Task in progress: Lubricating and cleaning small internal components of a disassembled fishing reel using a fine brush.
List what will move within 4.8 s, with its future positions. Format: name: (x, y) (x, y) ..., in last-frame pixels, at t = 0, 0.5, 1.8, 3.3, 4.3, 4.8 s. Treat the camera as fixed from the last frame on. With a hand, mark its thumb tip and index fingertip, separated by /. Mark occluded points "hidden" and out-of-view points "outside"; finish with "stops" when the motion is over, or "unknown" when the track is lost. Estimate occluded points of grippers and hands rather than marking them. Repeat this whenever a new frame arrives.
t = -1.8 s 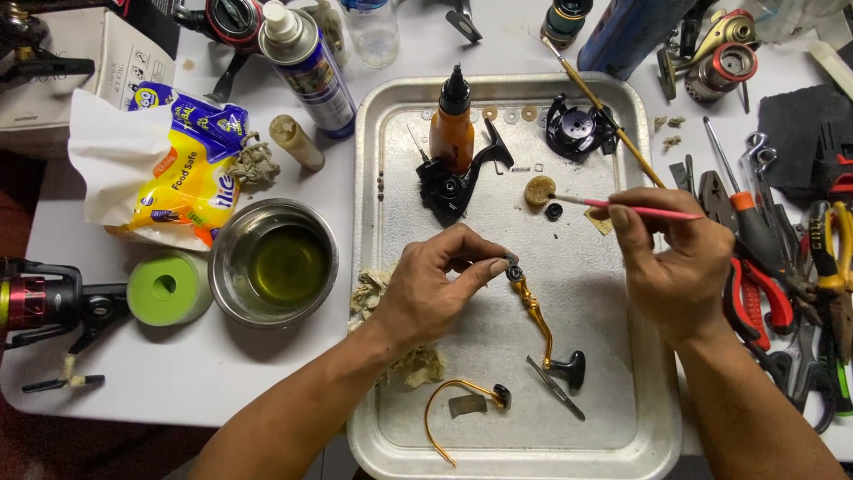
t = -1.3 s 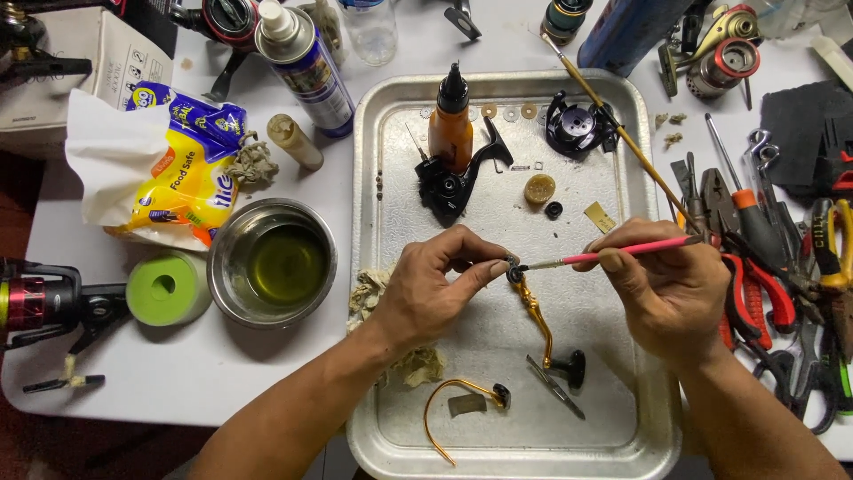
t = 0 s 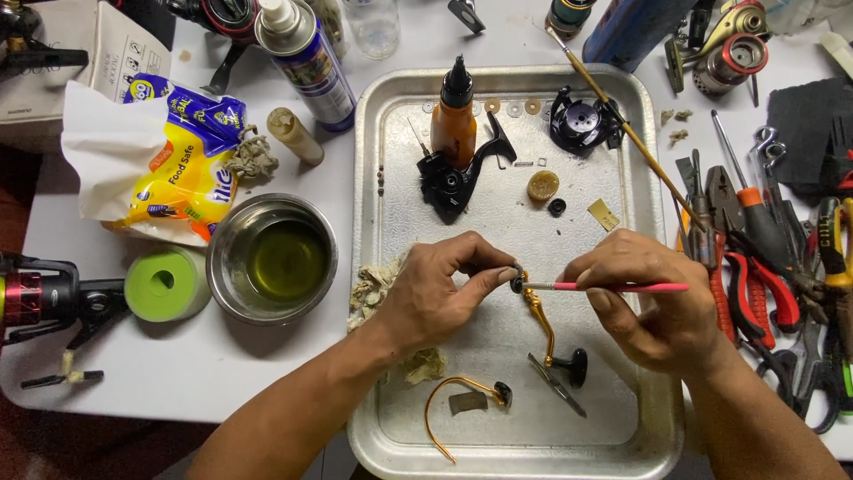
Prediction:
pink-handled fine brush: (604, 287) (610, 284) (675, 258) (587, 269) (612, 268) (678, 285)
small dark metal reel part: (516, 275) (517, 276) (516, 286) (539, 291) (522, 281) (516, 285)
left hand: (513, 277)/(511, 267) (510, 276)/(511, 265) (508, 279)/(510, 270) (540, 316)/(523, 279) (526, 306)/(527, 269) (515, 304)/(521, 271)
right hand: (591, 289)/(585, 280) (596, 284)/(604, 279) (683, 259)/(668, 248) (556, 295)/(547, 290) (584, 298)/(570, 282) (701, 295)/(652, 276)

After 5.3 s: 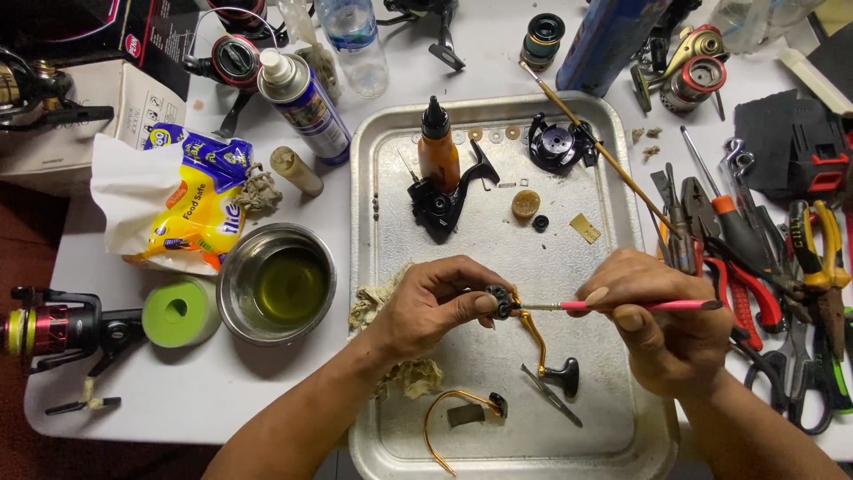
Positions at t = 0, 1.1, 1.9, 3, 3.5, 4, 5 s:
pink-handled fine brush: (616, 305) (605, 319) (590, 322) (532, 279) (552, 276) (596, 232) (578, 212)
small dark metal reel part: (500, 300) (502, 302) (502, 304) (499, 300) (513, 296) (507, 292) (500, 280)
left hand: (494, 303)/(508, 288) (495, 298)/(507, 296) (498, 300)/(511, 298) (494, 292)/(488, 305) (501, 312)/(502, 284) (505, 311)/(498, 283) (499, 290)/(498, 270)
right hand: (623, 311)/(597, 301) (611, 326)/(582, 314) (573, 326)/(580, 312) (496, 324)/(504, 286) (523, 317)/(522, 284) (584, 254)/(569, 222) (565, 210)/(558, 204)

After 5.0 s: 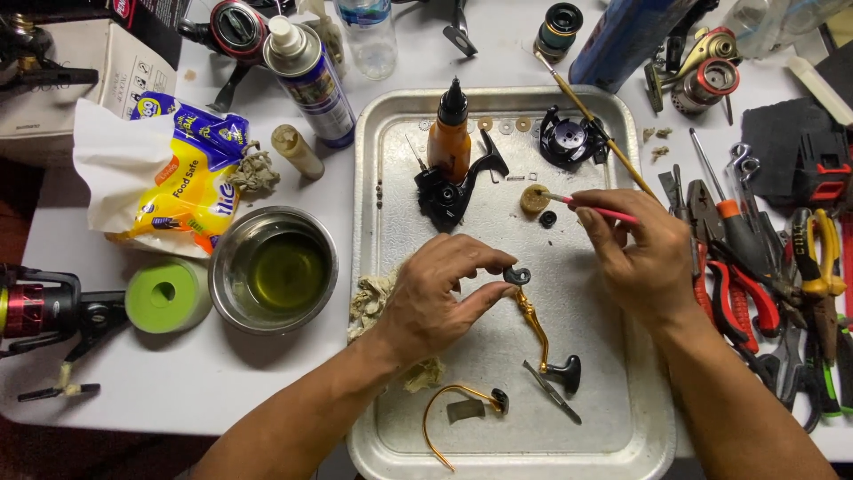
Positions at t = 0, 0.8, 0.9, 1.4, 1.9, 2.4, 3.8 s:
pink-handled fine brush: (597, 209) (612, 275) (611, 280) (612, 288) (625, 291) (647, 308) (621, 317)
small dark metal reel part: (516, 276) (521, 280) (521, 279) (524, 283) (525, 290) (529, 297) (527, 302)
left hand: (514, 286)/(514, 265) (521, 296)/(514, 269) (520, 297)/(512, 269) (519, 298)/(515, 278) (521, 308)/(518, 280) (524, 314)/(523, 287) (523, 321)/(524, 293)
right hand: (584, 207)/(576, 200) (595, 276)/(588, 272) (599, 280)/(585, 274) (594, 289)/(581, 282) (610, 293)/(594, 286) (637, 305)/(613, 303) (593, 315)/(593, 301)

